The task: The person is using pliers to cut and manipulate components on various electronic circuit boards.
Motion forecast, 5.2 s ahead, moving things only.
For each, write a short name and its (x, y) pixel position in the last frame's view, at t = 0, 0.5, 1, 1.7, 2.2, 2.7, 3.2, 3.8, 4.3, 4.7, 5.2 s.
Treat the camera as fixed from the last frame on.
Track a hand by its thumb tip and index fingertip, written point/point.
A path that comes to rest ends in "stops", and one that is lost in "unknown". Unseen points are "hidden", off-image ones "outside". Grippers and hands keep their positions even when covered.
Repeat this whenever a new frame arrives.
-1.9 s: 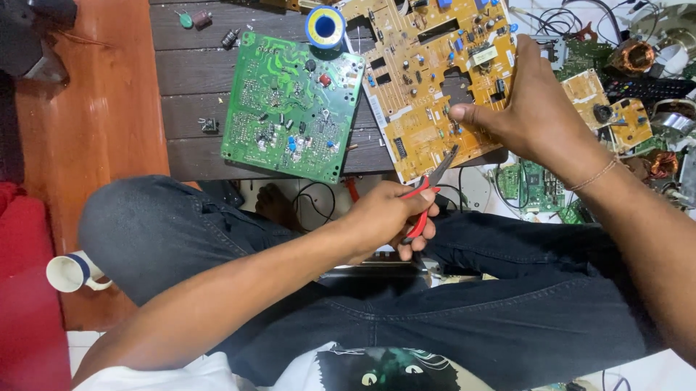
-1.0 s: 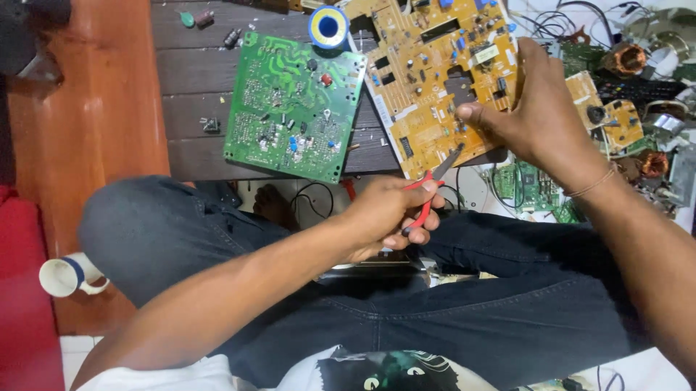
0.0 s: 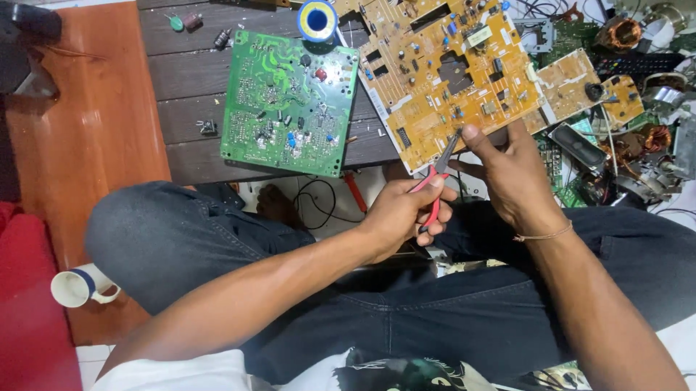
red-handled needle-nose pliers: (437, 174) (449, 165) (458, 160) (464, 160) (472, 159) (501, 145) (433, 191) (405, 187) (409, 177) (429, 191) (420, 205)
large yellow circuit board with cutouts: (443, 67) (438, 67) (440, 68) (434, 74) (438, 75) (419, 79) (413, 66) stops
left hand: (436, 179)/(449, 195) (442, 164)/(461, 180) (456, 161)/(480, 172) (461, 159)/(488, 163) (472, 151)/(501, 153) (500, 146)/(530, 167) (437, 196)/(452, 211) (412, 198)/(425, 198) (411, 191)/(418, 197) (432, 214)/(442, 209) (424, 222)/(432, 228)
right hand: (468, 125)/(480, 116) (471, 128)/(482, 121) (469, 125)/(481, 130) (464, 120)/(475, 121) (475, 131)/(486, 133) (496, 190)/(494, 146) (466, 136)/(481, 143) (416, 153)/(419, 152) (426, 108)/(431, 112) (260, 20)/(259, 3) outside

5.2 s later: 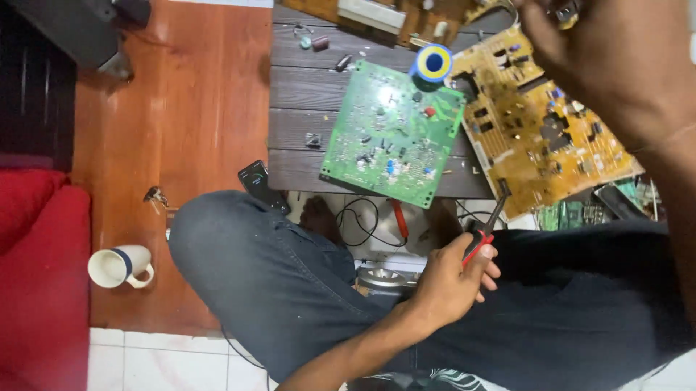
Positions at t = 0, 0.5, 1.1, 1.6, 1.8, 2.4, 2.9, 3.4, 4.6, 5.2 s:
red-handled needle-nose pliers: (484, 235) (480, 233) (493, 215) (485, 195) (488, 187) (488, 187) (506, 203) (495, 208) (503, 202) (497, 198)
large yellow circuit board with cutouts: (541, 119) (541, 119) (548, 110) (571, 119) (572, 120) (558, 118) (564, 126) (585, 129) (575, 142) (558, 141)
left hand: (489, 252)/(492, 259) (485, 242)/(494, 253) (497, 221)/(509, 236) (488, 202)/(504, 212) (490, 197)/(506, 206) (492, 198)/(504, 207) (516, 218)/(522, 224) (501, 221)/(511, 229) (503, 207)/(520, 224) (501, 206)/(507, 219)
right hand: outside/(543, 8) (549, 41)/(594, 35) (541, 73)/(583, 66) (558, 77)/(592, 53) (550, 80)/(581, 48) (547, 60)/(580, 59) (564, 65)/(584, 58) (575, 68)/(585, 65) (537, 98)/(565, 66) (508, 156)/(559, 41)

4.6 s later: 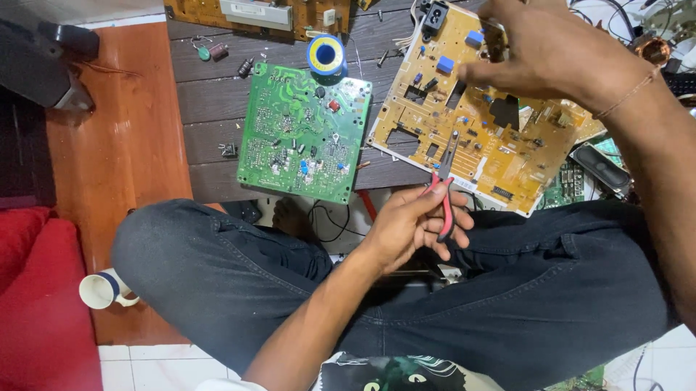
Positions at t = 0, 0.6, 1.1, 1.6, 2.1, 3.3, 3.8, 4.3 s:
red-handled needle-nose pliers: (442, 182) (439, 179) (436, 186) (439, 187) (439, 186) (434, 197) (436, 196) (440, 199)
left hand: (440, 188)/(463, 203) (441, 187)/(455, 199) (438, 193)/(456, 206) (442, 191)/(459, 209) (439, 188)/(453, 205) (437, 204)/(452, 219) (442, 204)/(453, 220) (445, 207)/(456, 224)
right hand: (463, 70)/(490, 32) (449, 135)/(481, 7) (459, 127)/(481, 12) (463, 111)/(481, 42) (464, 110)/(478, 25) (463, 38)/(483, 14) outside outside

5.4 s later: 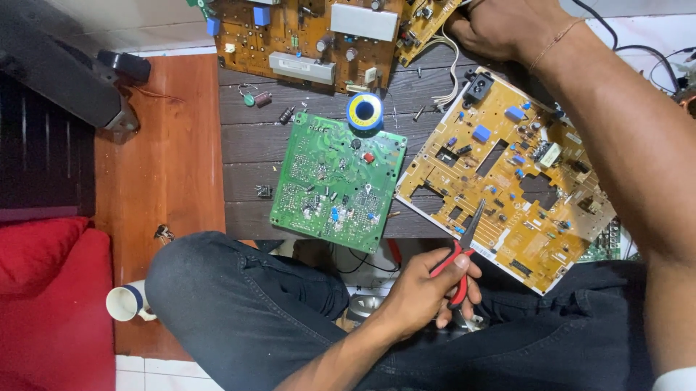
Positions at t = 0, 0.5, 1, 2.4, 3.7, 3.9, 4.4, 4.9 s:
red-handled needle-nose pliers: (462, 250) (462, 249) (463, 247) (464, 245) (459, 245) (459, 246) (458, 247) (444, 243)
left hand: (466, 260)/(474, 276) (464, 258)/(474, 273) (464, 254)/(474, 270) (467, 254)/(479, 267) (463, 253)/(473, 263) (463, 254)/(473, 263) (461, 255)/(473, 265) (446, 252)/(461, 261)
right hand: (457, 17)/(467, 18) (468, 11)/(478, 12) (468, 12)/(474, 14) (484, 52)/(473, 47) (517, 109)/(564, 105) (516, 125)/(555, 101) (515, 119)/(553, 95) (516, 119)/(550, 97)

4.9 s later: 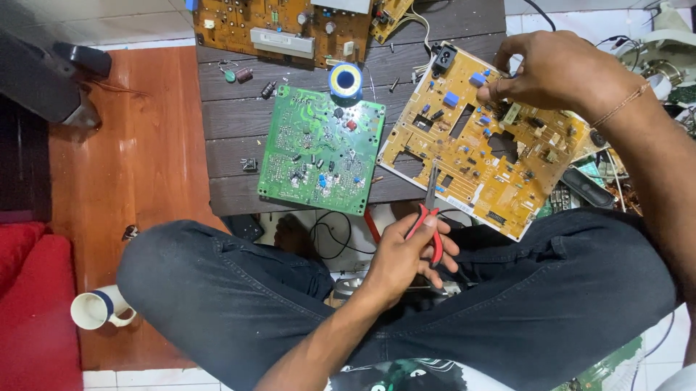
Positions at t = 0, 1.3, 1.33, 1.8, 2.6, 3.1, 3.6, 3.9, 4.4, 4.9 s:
red-handled needle-nose pliers: (428, 213) (419, 204) (420, 204) (419, 199) (419, 196) (417, 197) (423, 200) (421, 199) (424, 191) (416, 196)
left hand: (431, 220)/(446, 229) (412, 208)/(438, 217) (411, 208)/(437, 217) (411, 203)/(435, 211) (417, 196)/(435, 211) (421, 202)/(429, 223) (429, 201)/(440, 216) (429, 199)/(439, 222) (422, 186)/(440, 208) (422, 196)/(433, 219)
right hand: (482, 95)/(509, 75) (481, 93)/(508, 74) (480, 94)/(508, 74) (443, 139)/(469, 36) (443, 138)/(470, 29) (439, 138)/(468, 32) (441, 139)/(463, 33) stops

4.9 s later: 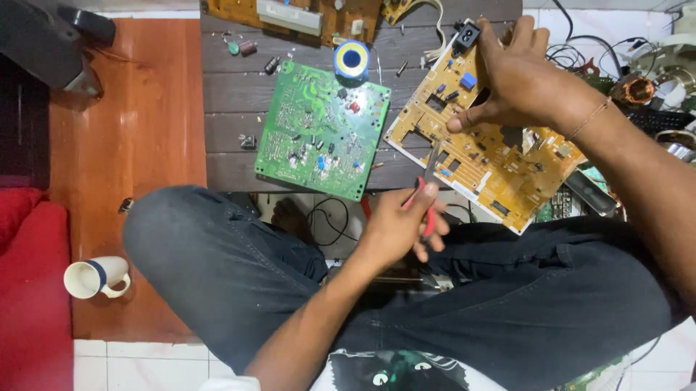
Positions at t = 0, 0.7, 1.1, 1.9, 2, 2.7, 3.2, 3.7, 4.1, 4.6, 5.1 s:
red-handled needle-nose pliers: (425, 187) (428, 181) (424, 182) (420, 186) (420, 183) (421, 176) (435, 179) stops
left hand: (431, 187)/(441, 211) (441, 185)/(420, 204) (446, 192)/(424, 210) (435, 193)/(438, 205) (432, 191)/(429, 205) (434, 176)/(429, 203) (447, 173)/(450, 197) (447, 164)/(453, 190) (443, 171)/(451, 196) (446, 174)/(448, 206) (444, 166)/(452, 193)

